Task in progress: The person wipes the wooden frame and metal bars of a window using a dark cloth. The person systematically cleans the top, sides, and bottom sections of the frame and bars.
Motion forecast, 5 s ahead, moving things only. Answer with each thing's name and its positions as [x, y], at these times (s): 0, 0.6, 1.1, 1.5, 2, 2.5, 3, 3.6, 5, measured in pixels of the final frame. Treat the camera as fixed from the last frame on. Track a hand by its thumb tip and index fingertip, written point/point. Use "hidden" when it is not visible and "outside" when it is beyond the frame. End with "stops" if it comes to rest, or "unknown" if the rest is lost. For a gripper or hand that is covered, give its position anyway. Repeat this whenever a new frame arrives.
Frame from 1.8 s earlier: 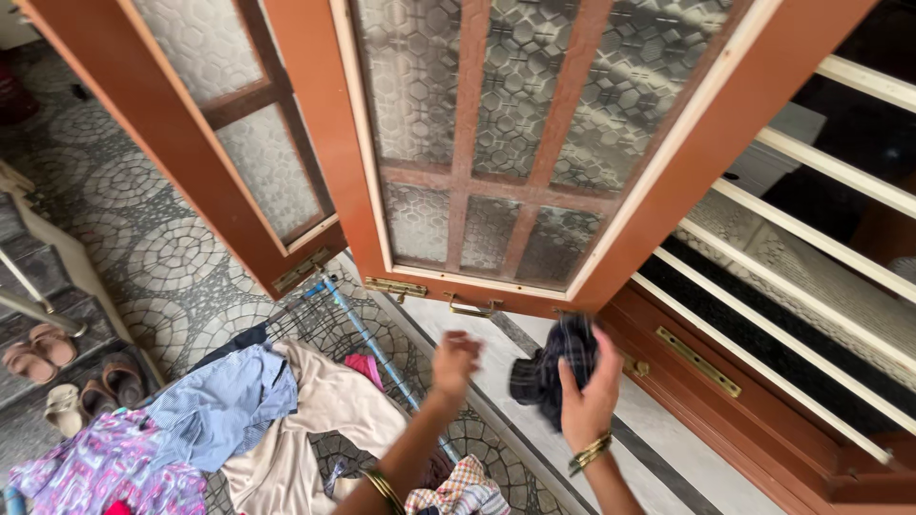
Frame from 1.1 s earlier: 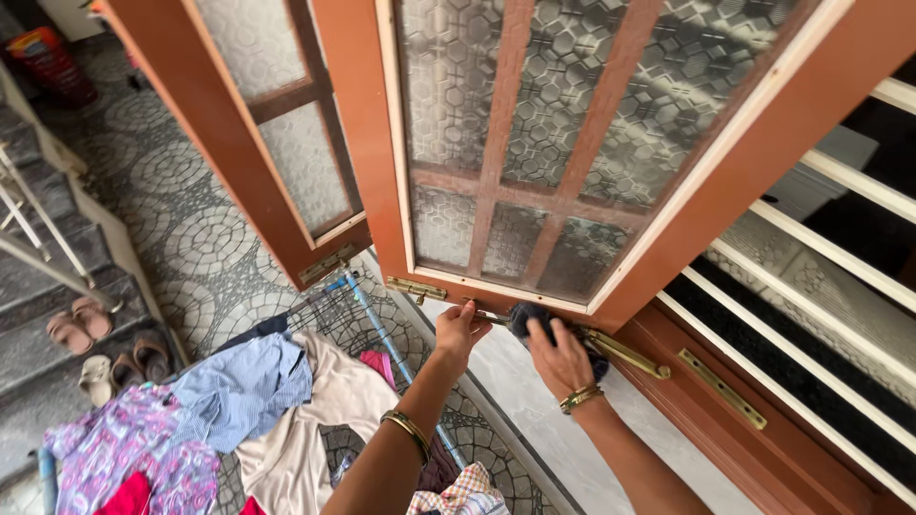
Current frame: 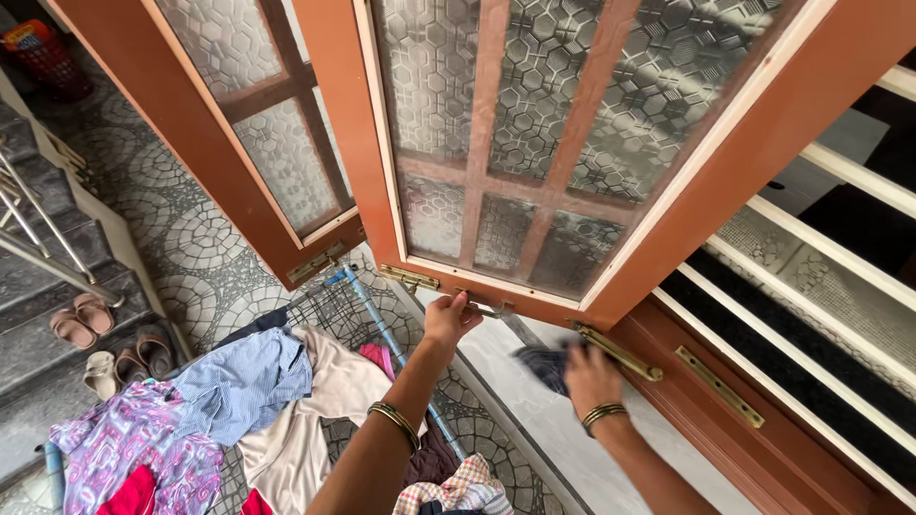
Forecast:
dark checked cloth: [551, 366] [610, 373] [530, 335] [538, 363] [493, 321] [506, 339] [475, 387] [465, 340] [465, 340]
wooden window shutter with mesh and patterned glass: [530, 132] [527, 140] [543, 134] [559, 131] [562, 141] [569, 144] [566, 141] [566, 144] [553, 154]
left hand: [462, 294]/[469, 303] [460, 297]/[467, 305] [463, 297]/[466, 303] [437, 305]/[421, 297] [412, 277]/[382, 255] [415, 273]/[386, 260] [417, 278]/[385, 263] [413, 279]/[380, 266] [407, 278]/[377, 268]
right hand: [575, 372]/[572, 350] [607, 371]/[596, 345] [537, 348]/[533, 328] [546, 369]/[531, 340] [492, 330]/[483, 320] [509, 337]/[499, 323] [503, 354]/[499, 347] [500, 320]/[504, 314] [477, 324]/[487, 320]

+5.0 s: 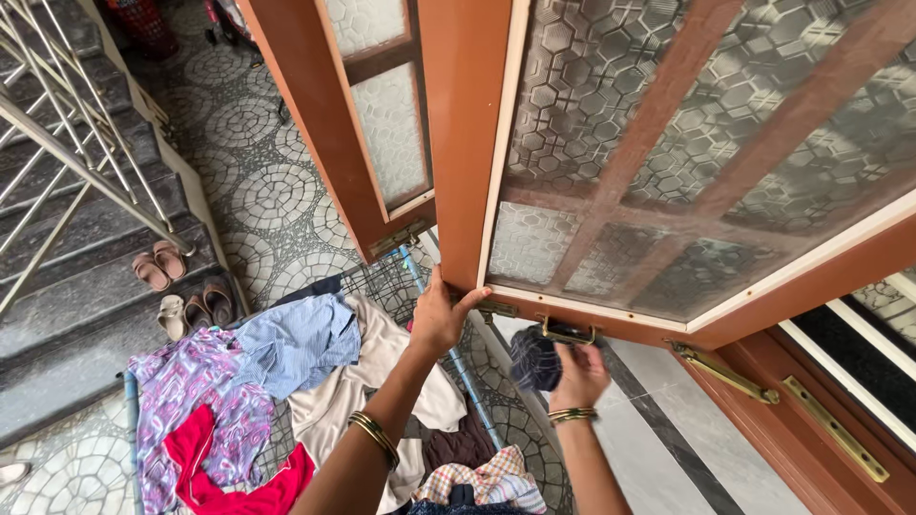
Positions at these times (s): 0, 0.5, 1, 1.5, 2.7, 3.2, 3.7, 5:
dark checked cloth: [537, 358] [523, 355] [508, 358] [494, 344] [499, 348] [523, 366] [548, 413] [447, 351]
wooden window shutter with mesh and patterned glass: [670, 154] [649, 167] [664, 161] [680, 157] [707, 130] [709, 125] stops
left hand: [486, 292]/[451, 276] [481, 294]/[448, 280] [493, 290]/[458, 270] [494, 288]/[456, 265] [498, 285]/[458, 263] [497, 286]/[459, 266] [484, 283]/[459, 265] [425, 258]/[456, 268]
right hand: [551, 341]/[562, 338] [569, 341]/[570, 343] [532, 331]/[530, 335] [530, 310]/[534, 314] [527, 339]/[540, 324] [533, 354]/[535, 331] [566, 339]/[566, 334] [484, 324]/[477, 308]

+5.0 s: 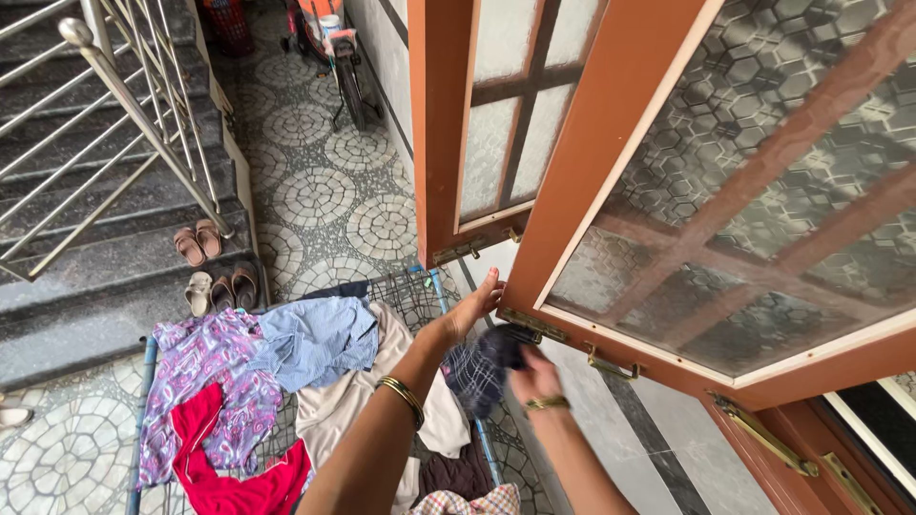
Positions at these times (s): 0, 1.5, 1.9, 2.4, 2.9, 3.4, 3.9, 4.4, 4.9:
dark checked cloth: [484, 366] [567, 439] [523, 354] [549, 398] [543, 372] [537, 405] [648, 409] [506, 378] [514, 375]
wooden window shutter with mesh and patterned glass: [766, 197] [764, 204] [756, 203] [773, 204] [788, 210] [767, 203] [768, 212] [751, 212] [732, 203]
left hand: [490, 273]/[508, 289] [510, 281]/[517, 286] [511, 284]/[513, 287] [508, 283]/[513, 287] [511, 284]/[514, 288] [505, 280]/[507, 280] [507, 283]/[505, 285] [496, 295]/[502, 291] [491, 400]/[482, 353]
right hand: [524, 346]/[518, 330] [542, 340]/[532, 311] [561, 352]/[548, 338] [584, 374]/[573, 346] [578, 343]/[569, 321] [568, 342]/[567, 325] [688, 413]/[706, 391] [545, 368]/[548, 358] [543, 384]/[538, 371]

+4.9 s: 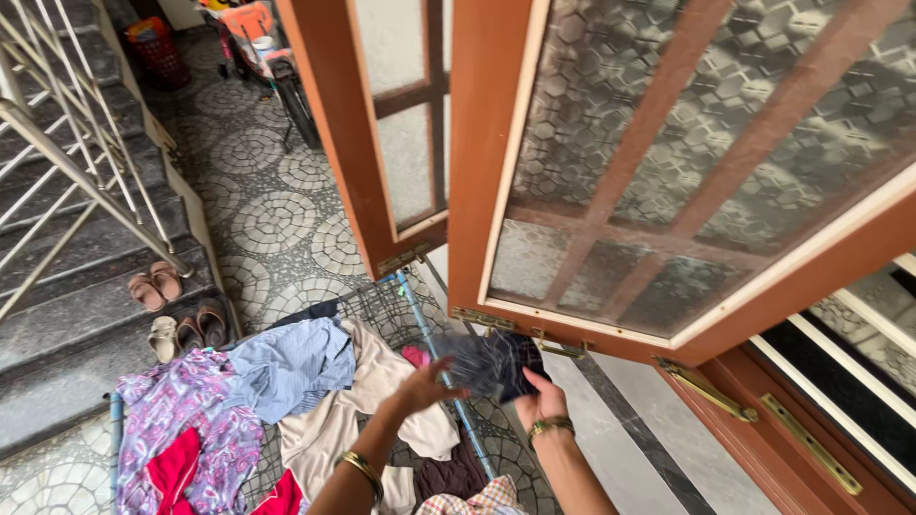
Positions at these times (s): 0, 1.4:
dark checked cloth: [492, 363] [697, 385]
left hand: [470, 393]/[457, 347] [627, 387]/[629, 373]
right hand: [522, 368]/[516, 355] [720, 373]/[716, 349]

